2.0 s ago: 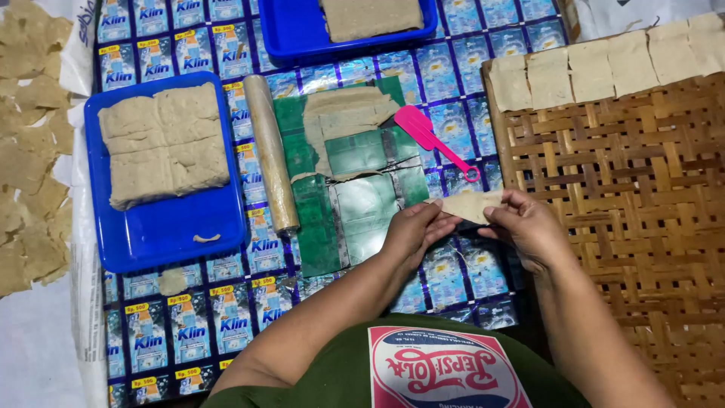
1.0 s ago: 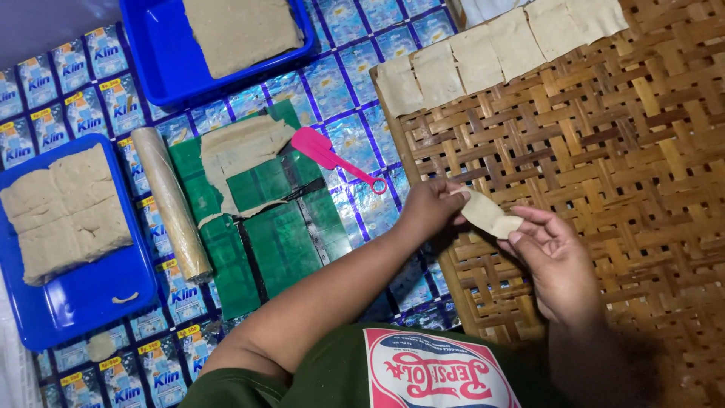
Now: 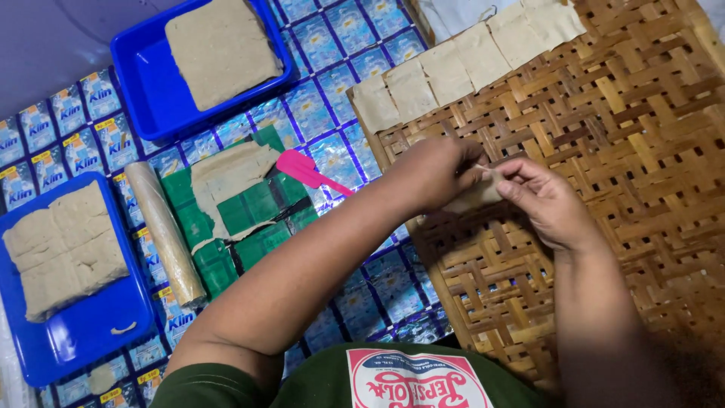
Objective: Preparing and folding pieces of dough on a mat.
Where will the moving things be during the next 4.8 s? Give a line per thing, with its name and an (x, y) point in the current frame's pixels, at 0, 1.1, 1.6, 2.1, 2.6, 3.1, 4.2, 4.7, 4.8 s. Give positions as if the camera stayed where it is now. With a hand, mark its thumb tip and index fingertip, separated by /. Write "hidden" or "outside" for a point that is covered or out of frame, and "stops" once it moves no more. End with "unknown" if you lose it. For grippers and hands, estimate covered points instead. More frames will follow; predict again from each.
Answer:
small thin dough rectangle: (476, 193) outside outside (636, 13) stops
woven bamboo tray: (572, 193) (572, 193) (572, 193) (572, 193) (572, 193) (639, 213) (616, 211) (608, 213) (610, 212)
left hand: (477, 174)/(472, 173) outside outside outside (424, 274)/(434, 251) (461, 311)/(448, 286) (444, 304)/(428, 286) stops
right hand: (496, 184)/(487, 170) outside unknown

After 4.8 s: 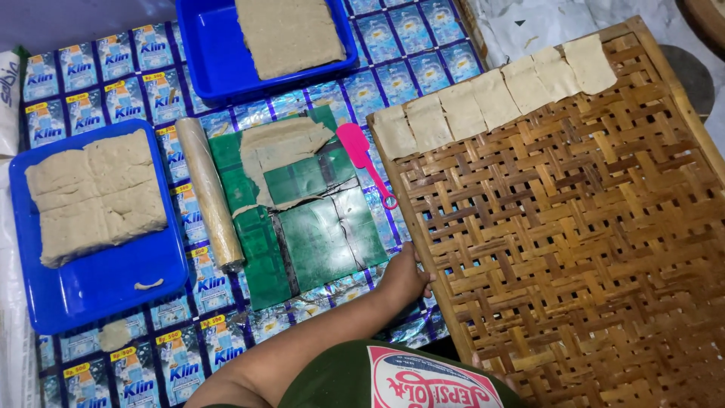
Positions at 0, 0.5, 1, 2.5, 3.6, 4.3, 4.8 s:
woven bamboo tray: (570, 227) (572, 225) (576, 221) (501, 194) stops
pink plastic spatula: (365, 162) (365, 162) (365, 162) (342, 170) (301, 167) (312, 196) (288, 181)
sheet of dough trimmings: (282, 144) (282, 144) (282, 144) (282, 144) (282, 144) (257, 161) (264, 158)
left hand: (432, 274)/(421, 260) (435, 268)/(423, 254) (437, 262)/(426, 249) (283, 251)/(283, 237) (198, 256)/(197, 240) (199, 255)/(197, 236) (198, 253)/(196, 234)

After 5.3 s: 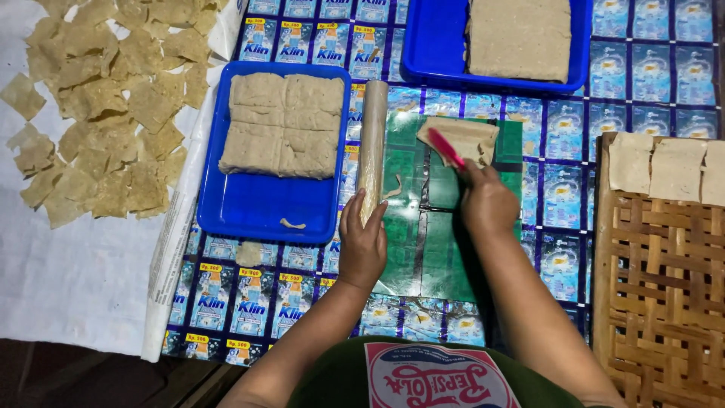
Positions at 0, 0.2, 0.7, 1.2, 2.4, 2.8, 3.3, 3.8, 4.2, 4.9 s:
pink plastic spatula: (458, 161) (482, 201) (519, 136) (483, 99) (416, 144) (464, 160) (465, 167) (495, 120) (478, 148) (469, 176)
sheet of dough trimmings: (458, 142) (460, 143) (457, 145) (455, 143) (462, 140) (462, 140) (464, 143) (466, 149) (464, 153) (474, 153)
left hand: (379, 221)/(387, 202) (382, 221)/(389, 202) (383, 222)/(390, 202) (384, 221)/(392, 201) (382, 222)/(387, 201) (382, 223)/(387, 201) (381, 224)/(386, 202) (385, 228)/(391, 208) (385, 229)/(391, 208) (448, 173)/(451, 139)
right hand: (477, 189)/(465, 165) (514, 211)/(493, 198) (540, 150)/(527, 138) (487, 127)/(490, 120) (419, 169)/(422, 160) (458, 182)/(471, 176) (497, 178)/(468, 160) (509, 121)/(498, 120) (501, 149)/(480, 144) (479, 194)/(455, 169)

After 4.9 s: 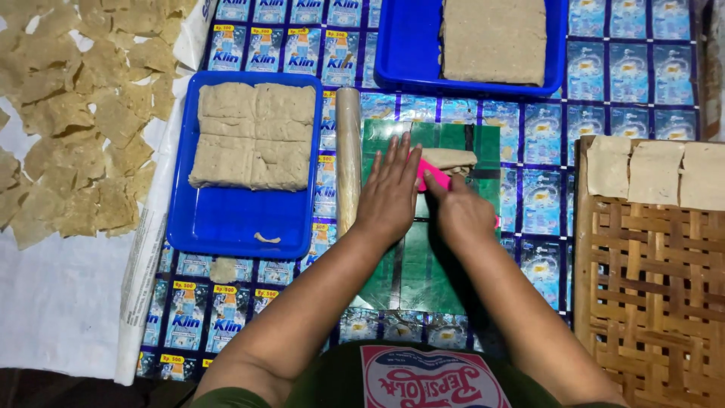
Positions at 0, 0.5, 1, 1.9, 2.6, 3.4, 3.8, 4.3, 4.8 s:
pink plastic spatula: (439, 181) (470, 174) (522, 213) (517, 290) stops
plastic-wrapped rolling pin: (348, 162) (348, 162) (350, 156) (427, 198) (437, 167) (436, 166) (424, 180) (412, 198) (411, 204)
sheet of dough trimmings: (442, 160) (439, 160) (435, 159) (435, 159) (435, 163) (435, 166) (423, 170) (414, 179) (416, 176)
left hand: (417, 180)/(418, 146) (443, 193)/(438, 151) (370, 194)/(360, 154) (391, 219)/(401, 183) (399, 139)/(390, 146) (387, 138)/(387, 111) (381, 163)/(375, 139) (372, 204)/(366, 178) (377, 213)/(371, 183)
right hand: (451, 199)/(428, 174) (483, 210)/(466, 171) (521, 248)/(532, 209) (476, 172)/(493, 169) (484, 134)/(497, 152) (481, 139)/(480, 106) (461, 159)/(471, 132) (445, 199)/(461, 167) (442, 210)/(467, 179)

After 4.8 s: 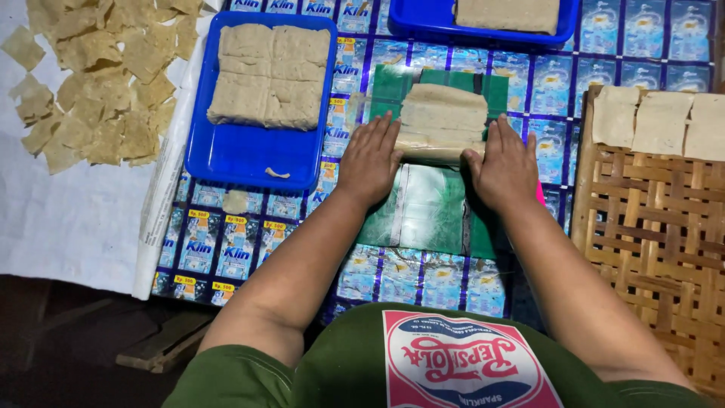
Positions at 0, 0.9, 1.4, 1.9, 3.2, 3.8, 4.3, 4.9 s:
plastic-wrapped rolling pin: (434, 153) (446, 120) (436, 151) (433, 168) (432, 167) (441, 151) (440, 115) (449, 119)
sheet of dough trimmings: (443, 120) (446, 135) (445, 125) (446, 134) (445, 129) (444, 126) (438, 137) (445, 122)
left hand: (403, 154)/(398, 124) (406, 79)/(405, 35) (404, 148)/(400, 119) (404, 172)/(399, 140) (403, 179)/(404, 146) (409, 153)/(411, 128) (414, 67)/(402, 38) (421, 98)/(412, 68)
right hand: (467, 157)/(494, 127) (485, 66)/(504, 35) (469, 148)/(485, 123) (466, 167)/(486, 138) (460, 183)/(460, 150) (477, 165)/(481, 136) (470, 77)/(483, 50) (452, 169)/(450, 161)

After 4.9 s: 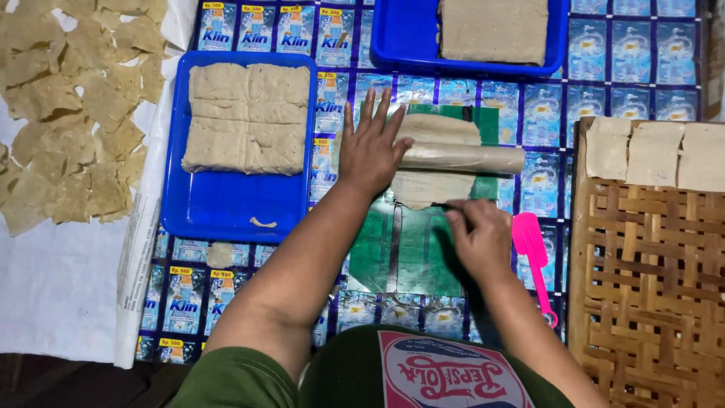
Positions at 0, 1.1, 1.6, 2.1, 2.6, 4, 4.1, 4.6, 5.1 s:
pink plastic spatula: (535, 263) (561, 199) (549, 163) (524, 160) (486, 158) (507, 203) (498, 203) (459, 207) (480, 241)
plastic-wrapped rolling pin: (444, 158) (355, 159) stops
left hand: (414, 139)/(402, 108) (377, 218)/(377, 191) (377, 219)/(380, 194) stops
right hand: (450, 212)/(448, 202) (537, 188)/(536, 191) (520, 156)/(522, 162) (496, 153)/(502, 157) (464, 155)/(468, 156) (492, 202)/(490, 196) (482, 201)/(481, 195) (449, 198)/(449, 195) (482, 220)/(494, 225)

